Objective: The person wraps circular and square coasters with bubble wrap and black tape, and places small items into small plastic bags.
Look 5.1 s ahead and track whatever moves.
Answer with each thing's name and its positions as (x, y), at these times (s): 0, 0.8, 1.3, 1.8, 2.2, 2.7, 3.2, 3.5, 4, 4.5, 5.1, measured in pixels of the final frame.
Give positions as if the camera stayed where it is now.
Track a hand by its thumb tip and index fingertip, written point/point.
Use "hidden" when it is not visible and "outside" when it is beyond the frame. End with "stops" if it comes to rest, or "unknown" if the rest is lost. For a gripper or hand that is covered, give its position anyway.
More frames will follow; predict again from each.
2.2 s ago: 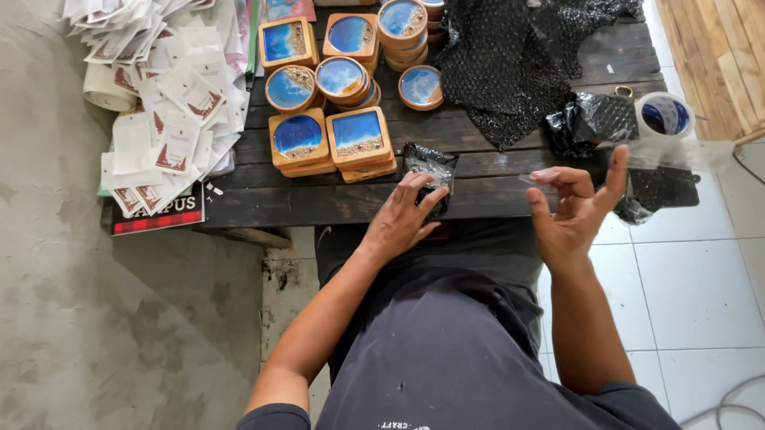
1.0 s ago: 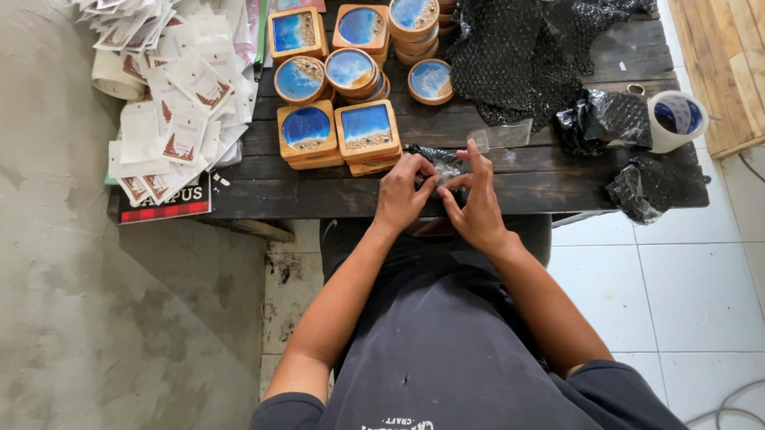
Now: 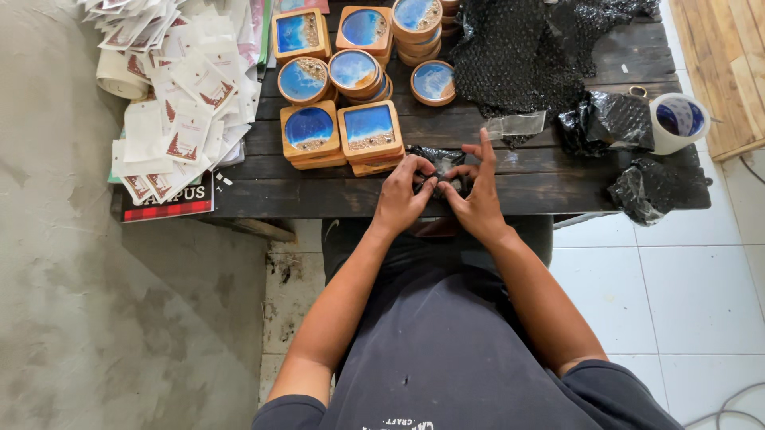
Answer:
strip of clear tape: (515, 124) (502, 122) (503, 110) (515, 101) (491, 125) (494, 133) (490, 137) (487, 141) stops
right hand: (441, 185)/(486, 133) (439, 181)/(478, 133) (440, 171)/(479, 119) (455, 158)/(489, 119) (483, 173)/(484, 157) (493, 178)/(488, 167) (493, 180)/(487, 171) stops

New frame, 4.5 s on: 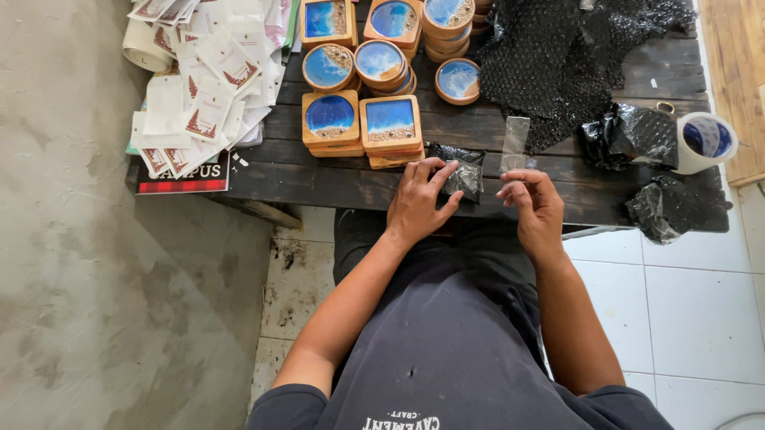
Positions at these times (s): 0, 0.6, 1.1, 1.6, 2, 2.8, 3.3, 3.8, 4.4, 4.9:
black bubble-wrapped packet: (455, 171) (456, 171) (456, 172) (457, 172) (457, 172) (456, 170) (456, 170) (456, 170) (502, 173) (655, 131)
strip of clear tape: (514, 145) (512, 149) (528, 140) (533, 138) (526, 143) (467, 187) (472, 203) (431, 161) (430, 141) (427, 155)
left hand: (459, 193)/(456, 164) (459, 194)/(456, 163) (454, 189)/(446, 151) (472, 204)/(456, 154) (473, 207)/(456, 154) (461, 170)/(455, 163) (466, 194)/(461, 192) (446, 197)/(430, 158) (483, 205)/(444, 162) (458, 210)/(435, 179)
right hand: (517, 184)/(510, 176) (516, 187)/(509, 180) (521, 185)/(518, 172) (517, 187)/(521, 169) (513, 189)/(515, 171) (485, 201)/(478, 203) (482, 203)/(482, 211) (513, 167)/(511, 155) (513, 190)/(513, 170) (678, 118)/(691, 115)

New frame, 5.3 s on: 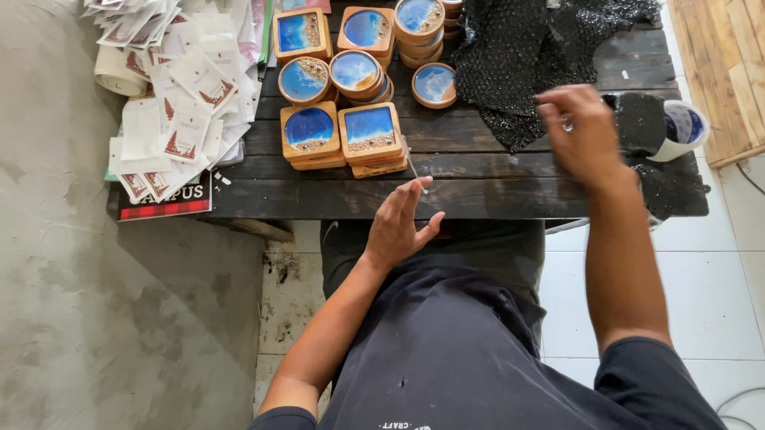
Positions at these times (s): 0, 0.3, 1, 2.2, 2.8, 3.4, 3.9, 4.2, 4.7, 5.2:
strip of clear tape: (412, 165) (405, 168) (411, 138) (478, 11) hidden hidden hidden hidden outside (464, 117)
black bubble wrap sheet: (512, 72) (507, 70) (525, 68) (675, 29) (670, 31) (722, 45) (520, 176) (485, 157) (476, 118) (482, 160)
pile of black bubble wrap: (583, 24) (583, 24) (583, 24) (555, 61) (561, 58) (572, 60) (562, 56) (564, 59) (573, 49) (554, 50)
left hand: (441, 213)/(414, 186) (436, 213)/(411, 180) (461, 176)/(426, 148) (529, 69)/(484, 27) (572, 64)/(541, 6) (545, 68)/(523, 10) (547, 79)/outside (544, 82)/outside (528, 98)/(514, 13) (487, 187)/(475, 142)
right hand: (548, 104)/(545, 96) (505, 113)/(507, 92) (565, 117)/(563, 110) outside (758, 14)/(742, 27) outside (445, 207)/(442, 197) (456, 182)/(445, 172) (499, 112)/(495, 84) (502, 95)/(502, 83)

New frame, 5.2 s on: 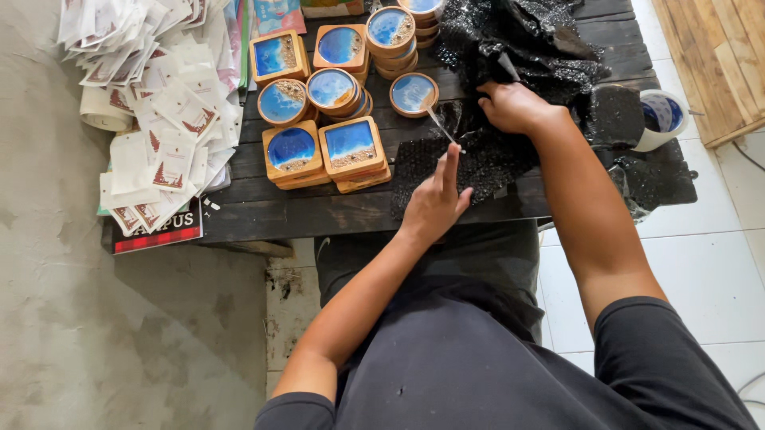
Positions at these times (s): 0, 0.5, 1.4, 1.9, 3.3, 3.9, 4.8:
strip of clear tape: (441, 125) (419, 153) (424, 133) (413, 154) (612, 135) (643, 162) (567, 125)
round blue wooden coaster: (414, 93) (414, 93) (414, 93) (414, 93) (414, 93) (424, 88) (447, 166)
left hand: (471, 191)/(452, 149) (451, 214)/(433, 181) (445, 199)/(433, 162) (427, 197)/(395, 169) (382, 111)/(367, 85) (441, 105)/(404, 51) (457, 192)/(447, 157)
right hand: (480, 98)/(480, 86) (457, 119)/(470, 87) (479, 88)/(481, 57) (465, 188)/(459, 165) (507, 186)/(574, 145) (532, 197)/(601, 164) (511, 178)/(560, 136)

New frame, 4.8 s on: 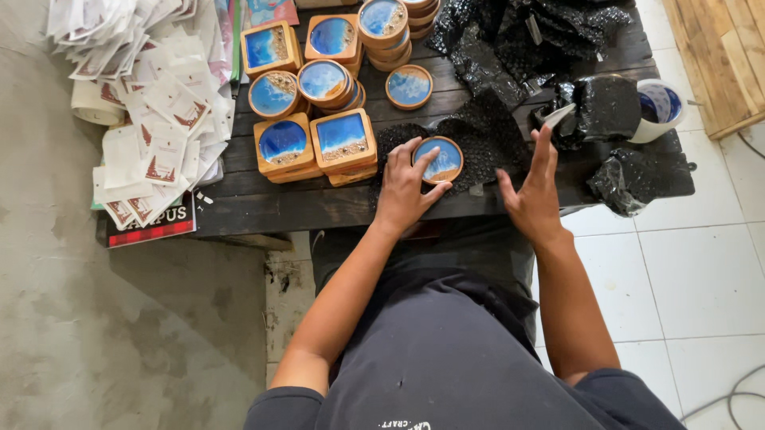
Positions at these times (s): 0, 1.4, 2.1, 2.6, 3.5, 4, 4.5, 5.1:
strip of clear tape: (557, 117) (470, 120) (456, 113) (477, 129) (527, 112) (550, 100) stops
black bubble wrap sheet: (464, 149) (426, 159) (420, 162) (418, 168) (435, 183) (444, 180) (443, 174) (457, 172)
left hand: (448, 186)/(437, 150) (409, 196)/(413, 159) (384, 194)/(375, 193) (436, 200)/(432, 200) (419, 184)/(426, 153) (428, 210)/(403, 200) (427, 183)/(416, 171) (453, 191)/(447, 150)
right hand: (502, 172)/(550, 128) (436, 180)/(460, 127) (428, 181)/(452, 124) (425, 202)/(457, 132) (457, 185)/(510, 131) (472, 175)/(532, 122) (466, 176)/(529, 123) (460, 176)/(523, 119)

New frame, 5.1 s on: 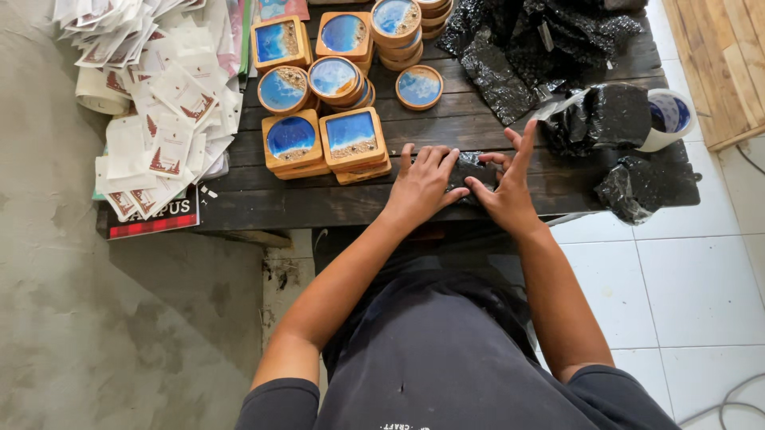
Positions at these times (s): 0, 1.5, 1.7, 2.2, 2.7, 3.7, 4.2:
strip of clear tape: (559, 105) (489, 158) (467, 166) (454, 158) (445, 158) (432, 159) (434, 166)
black bubble wrap sheet: (466, 176) (456, 189) stops
left hand: (461, 194)/(456, 153) (436, 186)/(433, 165) (438, 187)/(432, 163) (439, 187)/(428, 172) (434, 188)/(445, 182) (440, 189)/(430, 167) (441, 187)/(432, 164)
right hand: (468, 180)/(535, 125) (497, 158)/(501, 162) (471, 175)/(473, 177) (447, 189)/(451, 187) (447, 191)/(454, 187) (440, 161)/(439, 155) (440, 156)/(444, 154)

